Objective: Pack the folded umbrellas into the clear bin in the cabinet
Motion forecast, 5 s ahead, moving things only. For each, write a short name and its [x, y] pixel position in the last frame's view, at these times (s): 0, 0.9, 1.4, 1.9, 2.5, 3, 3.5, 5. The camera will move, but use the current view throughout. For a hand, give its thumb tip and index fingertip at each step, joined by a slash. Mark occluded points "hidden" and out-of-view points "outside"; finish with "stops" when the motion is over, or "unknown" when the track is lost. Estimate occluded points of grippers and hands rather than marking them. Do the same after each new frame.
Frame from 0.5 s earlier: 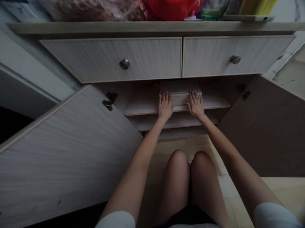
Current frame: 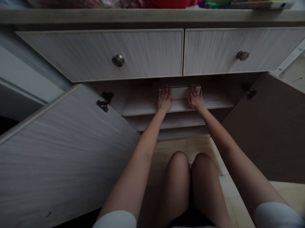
light wood cabinet door: [62, 163] [62, 163] [71, 161] [80, 158] [132, 135] [143, 121] [143, 115] [138, 122]
light wood cabinet door: [271, 132] [271, 132] [272, 132] [274, 132] [242, 125] [223, 118] [219, 112] [226, 118]
left hand: [173, 98]/[170, 87] [149, 114]/[152, 110] unknown
right hand: [187, 97]/[189, 87] [221, 110]/[219, 105] unknown

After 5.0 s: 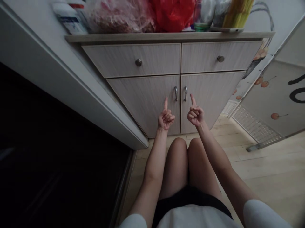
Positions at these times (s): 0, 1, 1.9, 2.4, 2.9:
light wood cabinet door: [149, 104] [149, 104] [133, 123] [96, 134] [90, 131]
light wood cabinet door: [210, 100] [209, 101] [230, 115] [250, 118] [251, 114]
left hand: [167, 109]/[167, 99] [180, 98]/[178, 94] [134, 144]/[132, 142] [70, 168]/[79, 159] [142, 122]/[140, 114]
right hand: [191, 106]/[190, 95] [182, 93]/[184, 92] [235, 128]/[234, 126] [284, 132]/[283, 142] [220, 109]/[223, 104]

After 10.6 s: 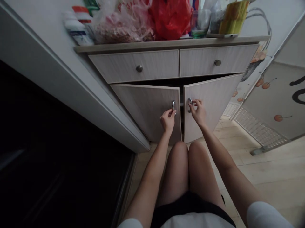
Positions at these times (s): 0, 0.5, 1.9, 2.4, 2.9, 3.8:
left hand: [174, 110]/[174, 110] [177, 101]/[177, 102] [167, 100]/[173, 112] unknown
right hand: [190, 103]/[191, 102] [185, 96]/[186, 95] unknown

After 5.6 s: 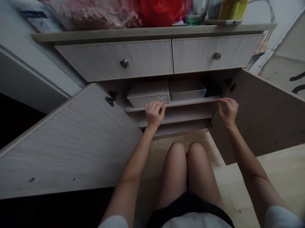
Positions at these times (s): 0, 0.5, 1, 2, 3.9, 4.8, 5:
clear plastic bin: [187, 91] [187, 90] [188, 93] [184, 135] stops
navy blue folded umbrella: hidden hidden hidden hidden [194, 102] [181, 128] [182, 126]
left hand: [164, 107]/[164, 104] [174, 93]/[175, 96] [171, 98]/[172, 101] [162, 152]/[164, 150] [162, 144]/[163, 137] stops
right hand: [219, 104]/[217, 102] [205, 91]/[204, 91] [207, 93]/[207, 95] [210, 143]/[210, 144] [207, 106]/[206, 102] [197, 128]/[192, 124] [197, 114]/[195, 110]

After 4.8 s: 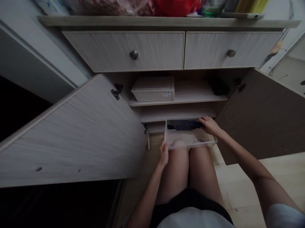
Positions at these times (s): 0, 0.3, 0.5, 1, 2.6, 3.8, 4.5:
dark folded umbrella with wrist loop: [217, 86] [217, 86] [217, 86] hidden [188, 130] stops
black plaid folded umbrella: hidden hidden hidden hidden [220, 85] [219, 87] [198, 124]
right hand: [202, 127]/[196, 122] [203, 112]/[200, 108] [215, 96]/[216, 91] unknown

